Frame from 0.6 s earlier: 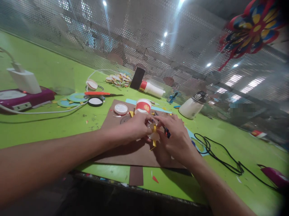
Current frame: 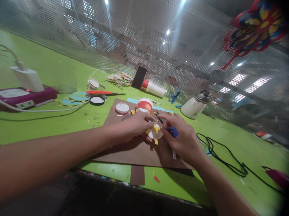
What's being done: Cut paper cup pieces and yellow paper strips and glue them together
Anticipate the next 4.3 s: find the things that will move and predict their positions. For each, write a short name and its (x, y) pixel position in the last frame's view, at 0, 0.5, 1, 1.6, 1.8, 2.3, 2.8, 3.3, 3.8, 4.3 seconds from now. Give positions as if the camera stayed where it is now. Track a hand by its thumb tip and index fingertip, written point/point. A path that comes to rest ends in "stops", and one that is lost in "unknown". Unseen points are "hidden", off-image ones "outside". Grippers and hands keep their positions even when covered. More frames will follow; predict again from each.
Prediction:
left hand: (159, 128)/(162, 130) (160, 131)/(161, 130) (159, 130)/(163, 130) (156, 129)/(159, 128) (153, 130)/(160, 128) (156, 126)/(158, 123) (153, 127)/(155, 125) (155, 128)/(159, 126) (158, 133)/(159, 132) (159, 128)/(159, 130)
right hand: (162, 128)/(156, 117) (160, 131)/(153, 119) (160, 129)/(152, 120) (160, 132)/(152, 119) (159, 133)/(151, 119) (160, 129)/(155, 117) (156, 137)/(151, 119) (161, 130)/(156, 117) (157, 132)/(154, 120) (157, 131)/(156, 118)

